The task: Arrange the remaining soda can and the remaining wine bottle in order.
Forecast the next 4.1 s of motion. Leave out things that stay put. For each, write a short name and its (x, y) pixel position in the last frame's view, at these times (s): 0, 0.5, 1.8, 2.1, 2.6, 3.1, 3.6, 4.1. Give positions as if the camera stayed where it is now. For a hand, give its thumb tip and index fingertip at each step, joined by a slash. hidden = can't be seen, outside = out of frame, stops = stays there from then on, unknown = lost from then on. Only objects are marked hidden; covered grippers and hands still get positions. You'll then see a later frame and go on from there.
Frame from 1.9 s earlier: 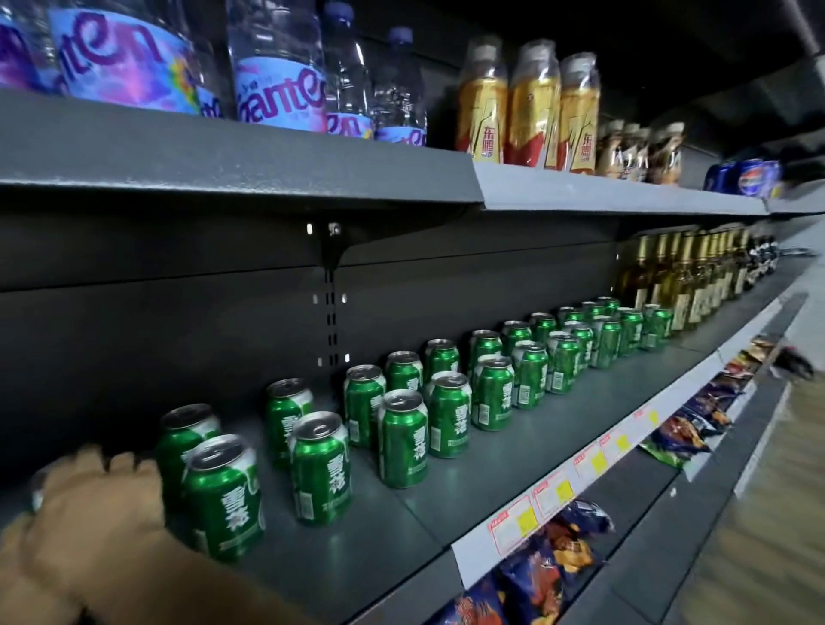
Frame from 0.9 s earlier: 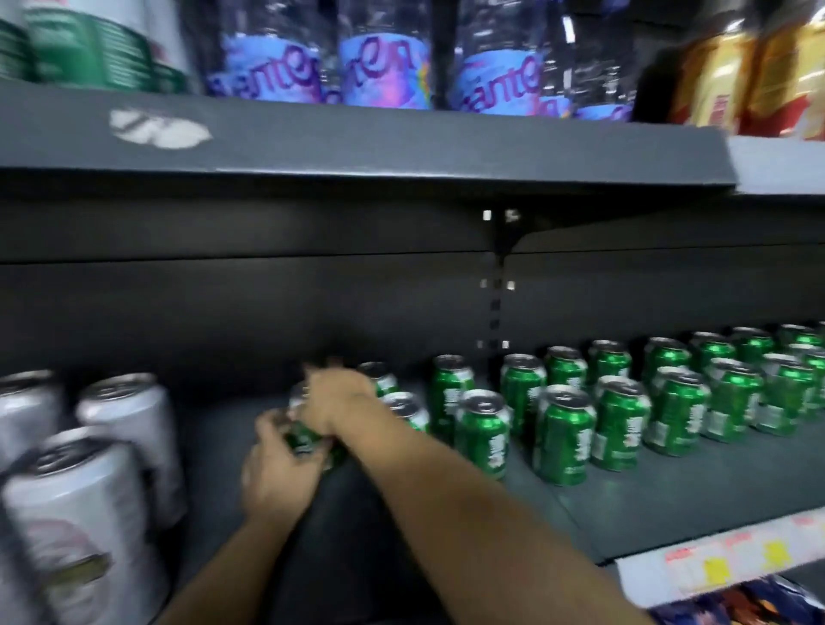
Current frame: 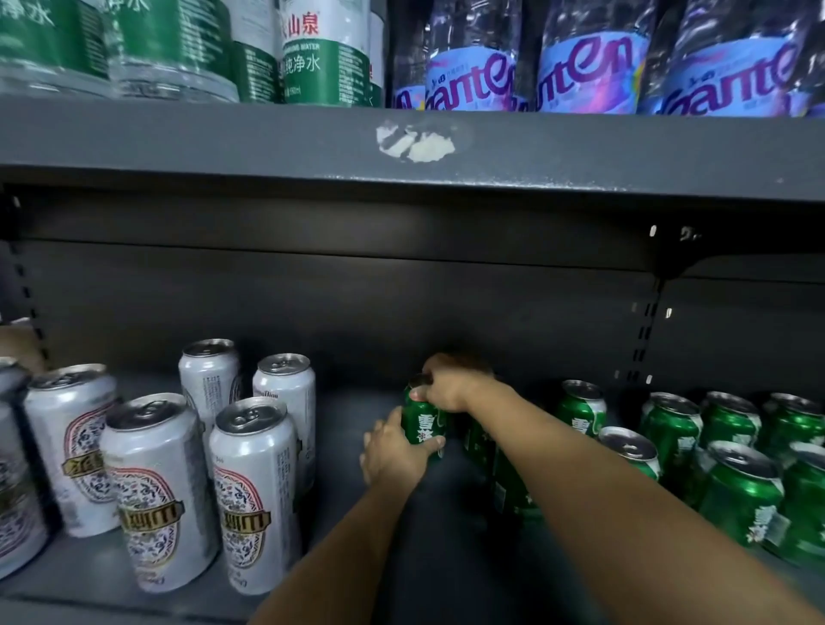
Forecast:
left hand: (440, 432)/(404, 406) (439, 444)/(394, 411) outside outside outside outside outside outside
right hand: (408, 390)/(430, 383) (416, 380)/(433, 362) outside outside outside outside outside outside

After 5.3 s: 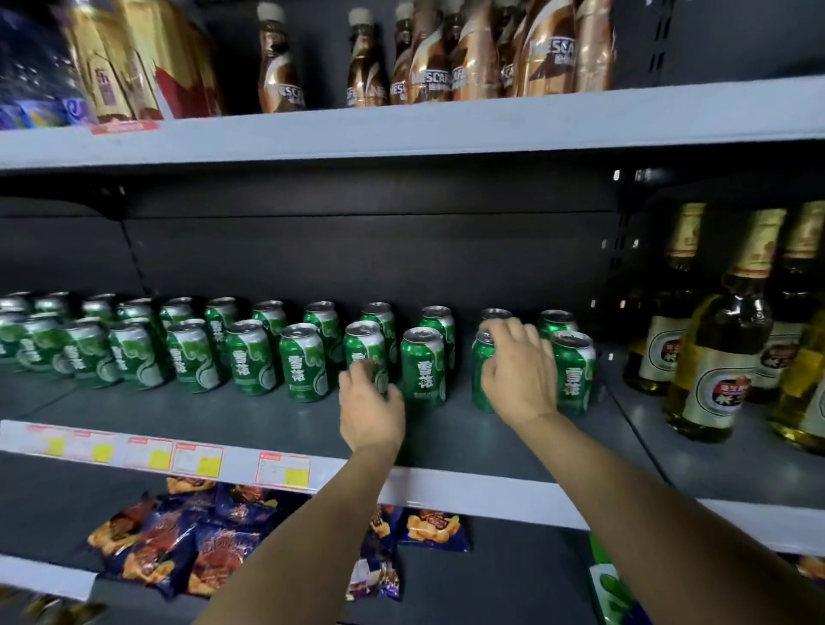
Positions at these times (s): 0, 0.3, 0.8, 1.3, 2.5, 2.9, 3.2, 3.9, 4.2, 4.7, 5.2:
green beer can: (366, 357) (365, 357) (376, 357) (371, 359) (349, 355) stops
left hand: (391, 382)/(374, 367) (371, 366)/(326, 338) (383, 383)/(355, 349) (383, 381)/(349, 359) (324, 292)/(342, 280) (368, 307)/(372, 304) (348, 292)/(360, 293) (271, 301)/(284, 295) (319, 310)/(323, 296) (325, 319)/(325, 300) (224, 298)/(224, 300)
right hand: (498, 363)/(487, 333) (395, 347)/(416, 314) (415, 351)/(438, 320) (414, 358)/(439, 314) (395, 293)/(399, 290) (371, 317)/(384, 291) (371, 301)/(381, 290) (275, 308)/(309, 309) (278, 324)/(308, 333) (294, 349)/(310, 339) (220, 330)/(249, 307)

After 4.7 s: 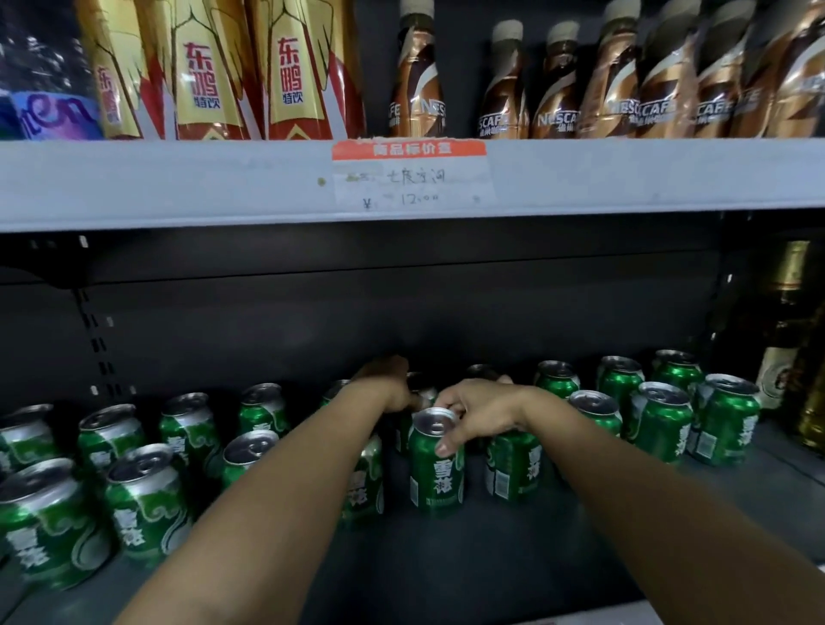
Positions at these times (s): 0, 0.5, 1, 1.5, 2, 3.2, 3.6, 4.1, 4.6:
green beer can: (361, 477) (352, 472) (346, 478) (338, 481) (332, 468) (332, 468) (332, 468) (332, 468) hidden
green beer can: (250, 457) (250, 457) (256, 490) (255, 492) (256, 478) stops
left hand: (431, 397)/(407, 370) (307, 393)/(288, 394) (276, 490)/(274, 439) (294, 401)/(283, 409) (244, 360)/(244, 360) (98, 428)/(94, 401) outside outside outside
right hand: (434, 452)/(437, 431) (329, 447)/(343, 401) (323, 475)/(339, 415) (316, 477)/(335, 416) (244, 428)/(276, 391) (134, 454)/(169, 400) (2, 506)/(80, 440) outside/(66, 443) outside

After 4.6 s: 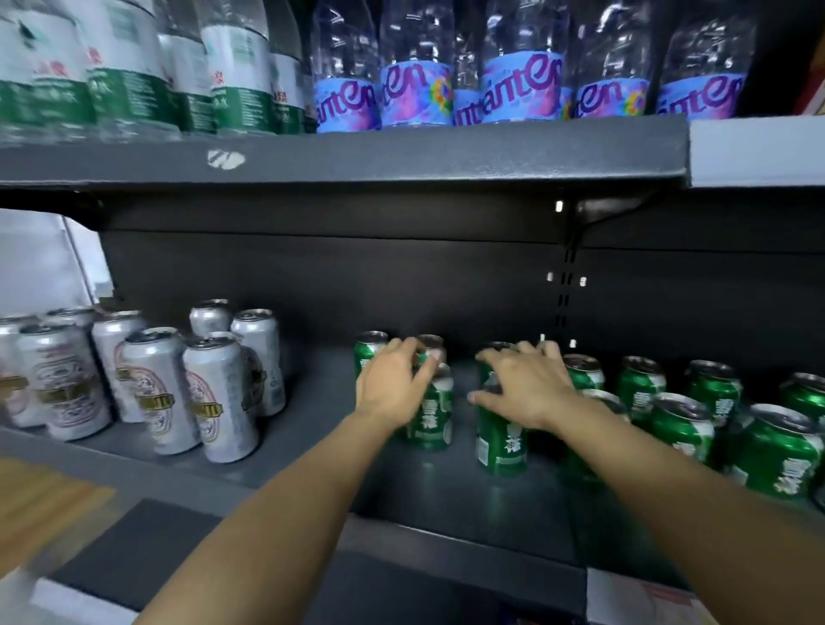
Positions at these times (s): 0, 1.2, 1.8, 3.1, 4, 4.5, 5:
tall white beer can: (222, 398) (222, 398) (222, 398) (238, 371) (277, 383) (267, 378) (258, 384)
left hand: (434, 349)/(424, 351) (384, 383)/(367, 359) (363, 410)/(350, 391) (276, 423)/(254, 388) (318, 432)/(304, 400) (322, 430)/(298, 390) (321, 425)/(300, 398)
right hand: (462, 388)/(475, 352) (405, 331)/(402, 324) (394, 357)/(399, 335) (226, 365)/(273, 341) (290, 346)/(329, 336) (268, 365)/(341, 328) (293, 371)/(334, 333)

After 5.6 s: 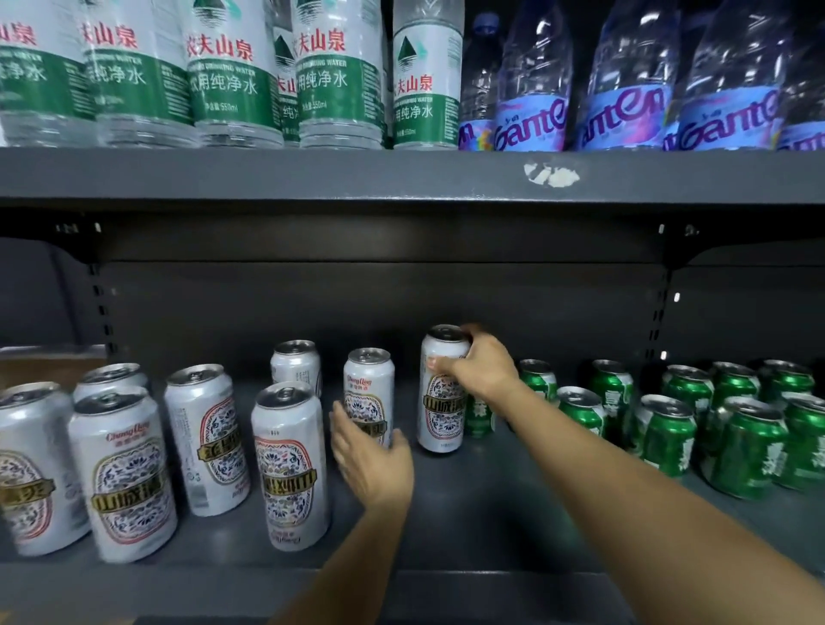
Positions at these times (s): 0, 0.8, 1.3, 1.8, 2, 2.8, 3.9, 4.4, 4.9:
tall white beer can: (443, 389) (406, 387) (403, 365) stops
tall white beer can: (369, 402) (369, 403) (380, 409) (398, 418) (402, 419) (406, 420) (401, 429) stops
tall white beer can: (290, 466) (290, 466) (290, 466) (290, 466) (290, 466) (290, 466) (298, 449) stops
left hand: (394, 431)/(332, 404) (389, 443)/(337, 414) (405, 442)/(356, 423) (414, 461)/(376, 438) (408, 469)/(380, 445) (402, 467)/(380, 451) (297, 507)/(279, 443) (297, 514)/(288, 439) (301, 512)/(272, 457)
right hand: (426, 362)/(448, 339) (389, 353)/(419, 336) (406, 399)/(416, 379) (412, 462)/(421, 422) (404, 470)/(433, 412) (395, 466)/(420, 425) (271, 498)/(323, 437) (256, 498)/(306, 437) (277, 501)/(313, 436)

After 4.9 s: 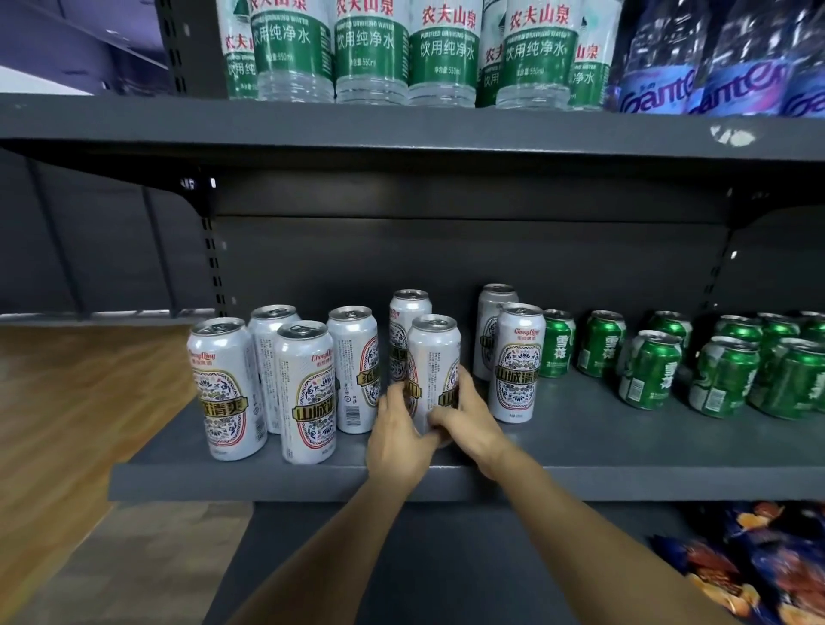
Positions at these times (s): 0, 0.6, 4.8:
left hand: (444, 427)/(408, 386) (448, 417)/(407, 380) (452, 397)/(402, 367)
right hand: (426, 418)/(439, 369) (464, 354)/(451, 356) (435, 349)/(432, 353)

